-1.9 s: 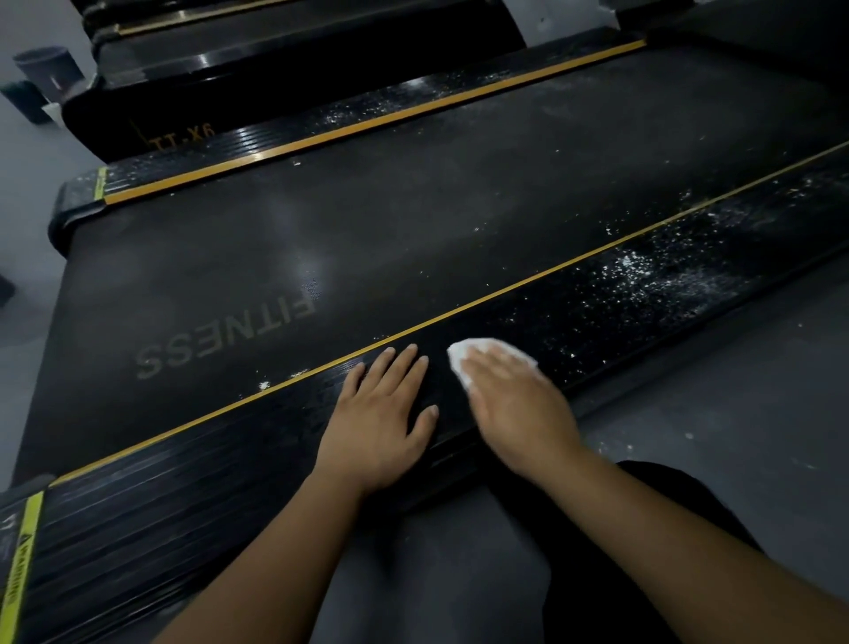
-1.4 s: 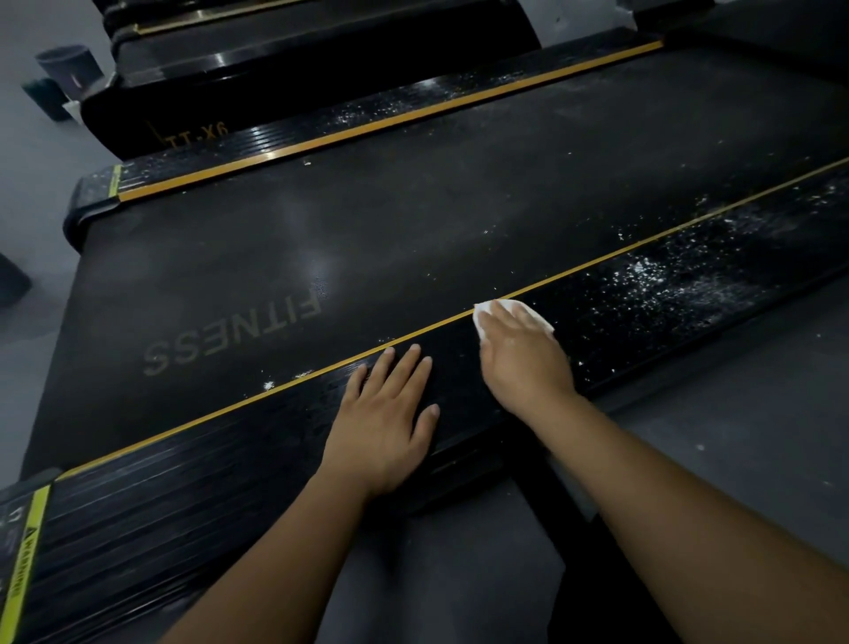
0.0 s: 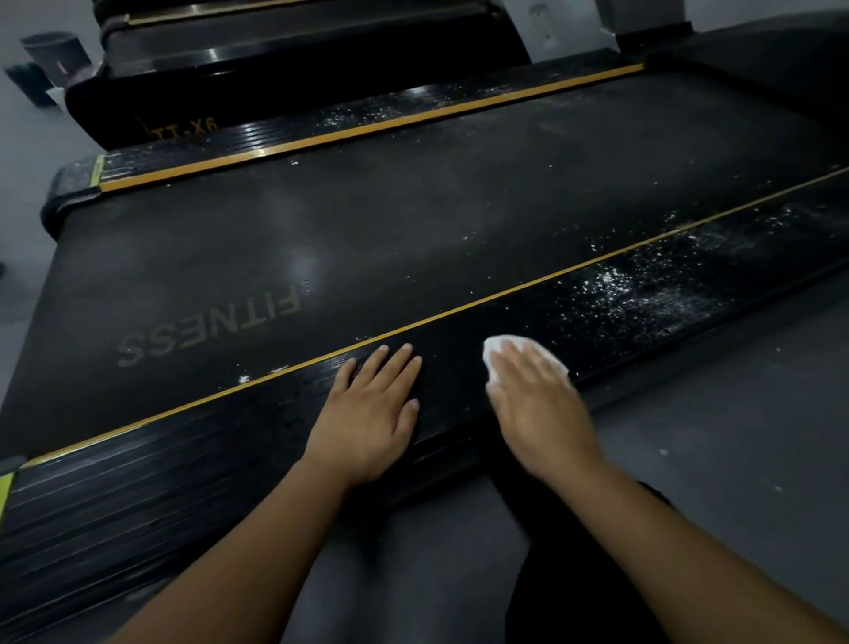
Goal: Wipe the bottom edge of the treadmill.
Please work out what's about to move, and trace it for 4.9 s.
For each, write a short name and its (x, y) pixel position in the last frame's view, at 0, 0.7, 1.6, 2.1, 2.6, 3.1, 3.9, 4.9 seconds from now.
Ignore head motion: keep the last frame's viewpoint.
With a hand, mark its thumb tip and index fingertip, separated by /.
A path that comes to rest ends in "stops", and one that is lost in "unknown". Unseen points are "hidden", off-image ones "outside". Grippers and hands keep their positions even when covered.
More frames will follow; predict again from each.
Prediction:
white cleaning wipe: (523, 353) (472, 368) (523, 327) (516, 349) (515, 343) (525, 303) (543, 334) (560, 360)
left hand: (414, 395)/(418, 350) (413, 395)/(409, 349) (451, 379)/(452, 326) (459, 377)/(456, 341) (463, 372)/(459, 323) (475, 360)/(460, 315) (468, 361)/(456, 317) (466, 362)/(452, 323)
right hand: (496, 385)/(494, 358) (450, 416)/(449, 380) (490, 356)/(493, 323) (486, 381)/(489, 353) (498, 382)/(488, 351) (503, 326)/(495, 298) (516, 368)/(516, 341) (528, 409)/(532, 363)

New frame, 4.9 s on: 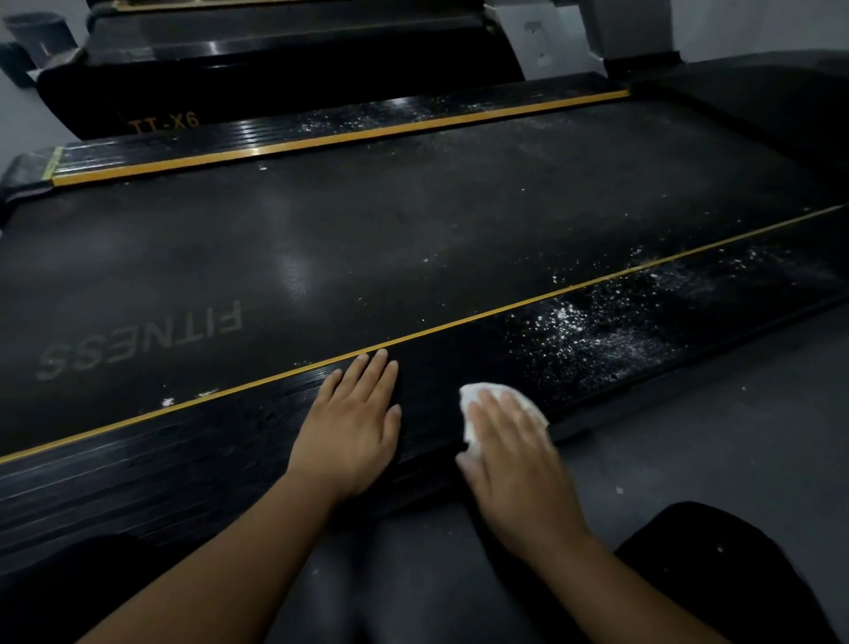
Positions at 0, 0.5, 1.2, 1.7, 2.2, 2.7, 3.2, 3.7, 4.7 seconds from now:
white cleaning wipe: (500, 402) (493, 352) (509, 325) (467, 334) (482, 360) (518, 354) (486, 390) (510, 402) (477, 373)
left hand: (398, 401)/(393, 355) (413, 392)/(405, 345) (418, 387)/(412, 341) (417, 385)/(413, 342) (420, 385)/(413, 342) (421, 386)/(414, 342) (431, 396)/(431, 349) (432, 393)/(431, 347) (446, 395)/(445, 350)
right hand: (462, 454)/(472, 402) (451, 380)/(459, 342) (478, 342)/(485, 318) (433, 361)/(440, 329) (461, 399)/(455, 367) (476, 380)/(490, 347) (463, 426)/(458, 394) (501, 428)/(484, 402) (465, 404)/(461, 374)

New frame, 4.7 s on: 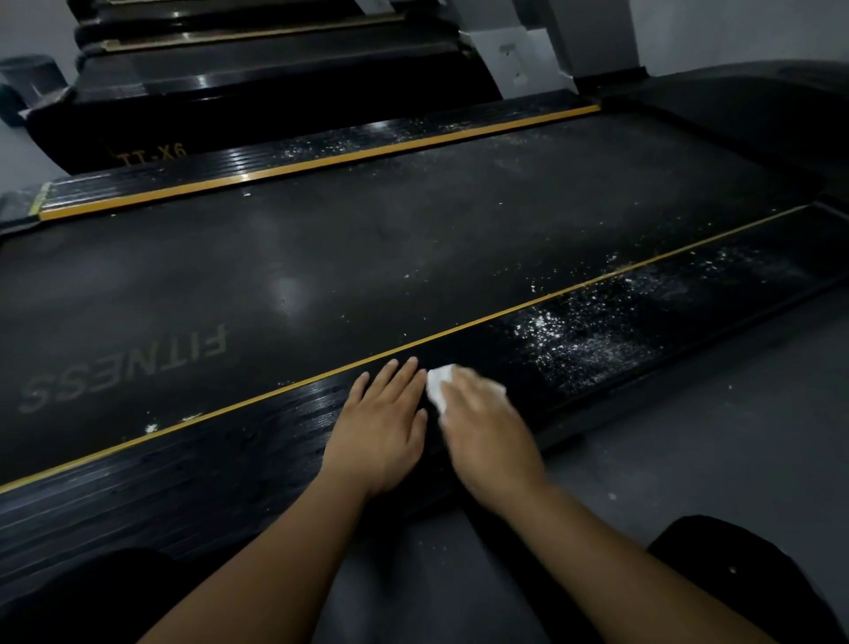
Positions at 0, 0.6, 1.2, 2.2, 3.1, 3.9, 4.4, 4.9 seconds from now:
white cleaning wipe: (458, 384) (484, 360) (457, 368) (496, 345) (408, 395) (427, 390) (507, 389) (534, 359)
left hand: (425, 406)/(425, 362) (422, 395)/(414, 353) (424, 394)/(418, 352) (428, 390)/(421, 351) (378, 448)/(374, 406) (390, 431)/(381, 375) (435, 424)/(419, 374) (469, 420)/(446, 371)
right hand: (447, 414)/(443, 385) (487, 380)/(480, 356) (435, 399)/(433, 369) (467, 359)/(471, 329) (380, 431)/(384, 390) (405, 434)/(404, 389) (490, 421)/(483, 386) (515, 376)/(506, 350)

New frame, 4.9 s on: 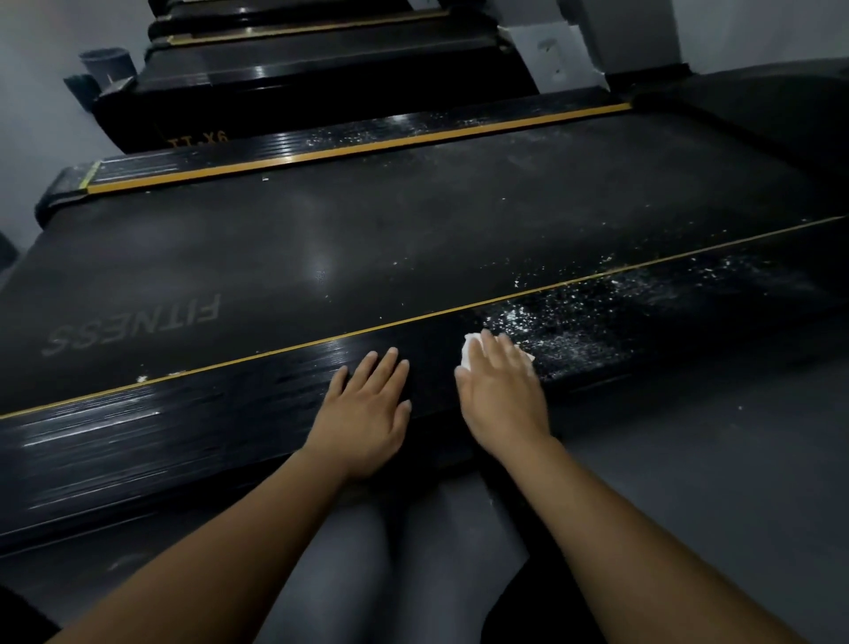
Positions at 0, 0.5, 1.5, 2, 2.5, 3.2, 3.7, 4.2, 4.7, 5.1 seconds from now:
white cleaning wipe: (492, 351) (478, 356) (510, 333) (499, 342) (505, 333) (514, 317) (530, 318) (519, 316) (499, 330) (455, 319)
left hand: (408, 400)/(406, 354) (440, 372)/(443, 333) (449, 364)/(449, 327) (445, 358)/(441, 317) stops
right hand: (466, 363)/(471, 340) (461, 385)/(454, 363) (468, 351)/(483, 333) (472, 368)/(476, 338) (477, 362)/(488, 329) (514, 343)/(495, 319) (499, 323)/(506, 303) (476, 316)/(485, 301) (473, 341)/(475, 322) (470, 312)/(455, 305)

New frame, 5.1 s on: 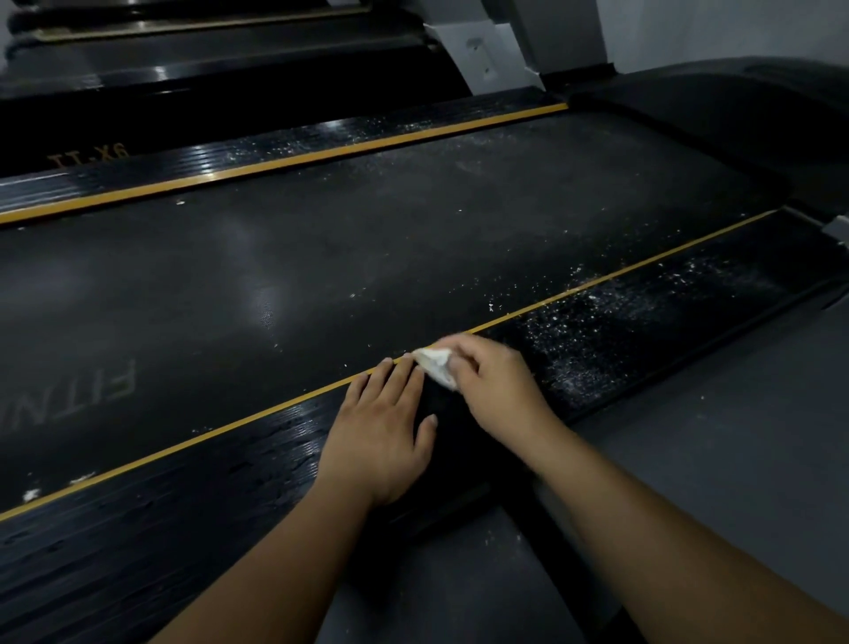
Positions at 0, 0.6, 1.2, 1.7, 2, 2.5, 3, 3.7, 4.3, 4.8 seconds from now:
white cleaning wipe: (438, 365) (464, 364) (483, 334) (484, 334) (501, 334) (461, 370) (507, 349) (488, 335) (498, 348) (463, 359)
right hand: (455, 356)/(436, 349) (436, 416)/(435, 371) (457, 363)/(452, 336) (465, 361)/(459, 345) (478, 359)/(479, 340) (449, 413)/(443, 386) (486, 365)/(485, 343) (460, 353)/(464, 329) (478, 358)/(475, 332) (447, 383)/(440, 360)

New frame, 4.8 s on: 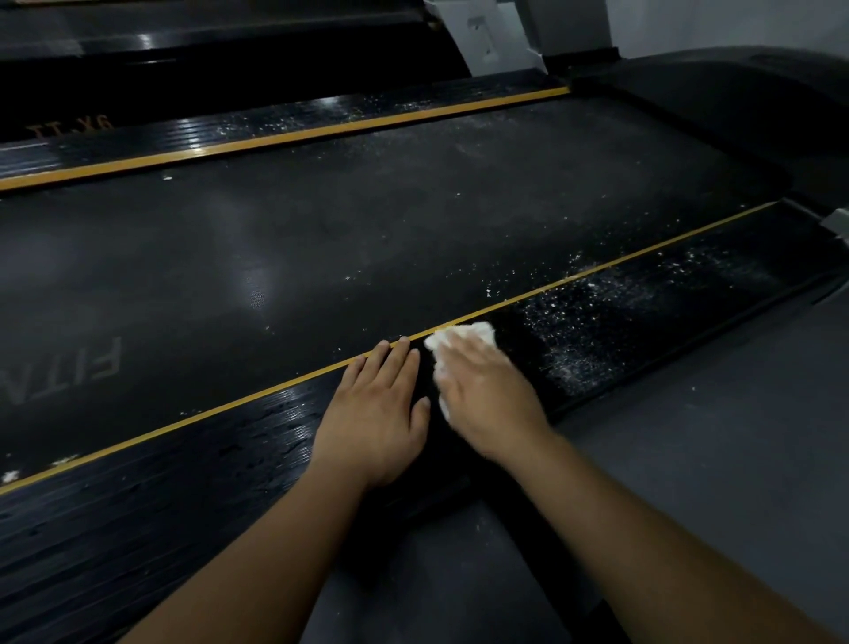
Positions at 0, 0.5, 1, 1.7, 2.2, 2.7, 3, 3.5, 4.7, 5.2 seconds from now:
white cleaning wipe: (460, 344) (506, 333) (458, 373) (485, 359) (496, 332) (462, 369) (468, 346) (468, 386) (473, 369) (454, 356)
left hand: (427, 394)/(417, 342) (428, 394)/(416, 341) (426, 396)/(415, 345) (427, 394)/(417, 342) (428, 395)/(417, 344) (426, 391)/(417, 343) (424, 390)/(417, 344) (425, 391)/(418, 345) (422, 387)/(418, 342) (379, 420)/(371, 378)
right hand: (444, 368)/(436, 345) (498, 342)/(489, 325) (443, 403)/(436, 381) (492, 395)/(477, 368) (459, 359)/(483, 329) (455, 415)/(455, 377) (447, 373)/(456, 340) (455, 436)/(450, 394) (465, 406)/(456, 371) (460, 390)/(464, 360)

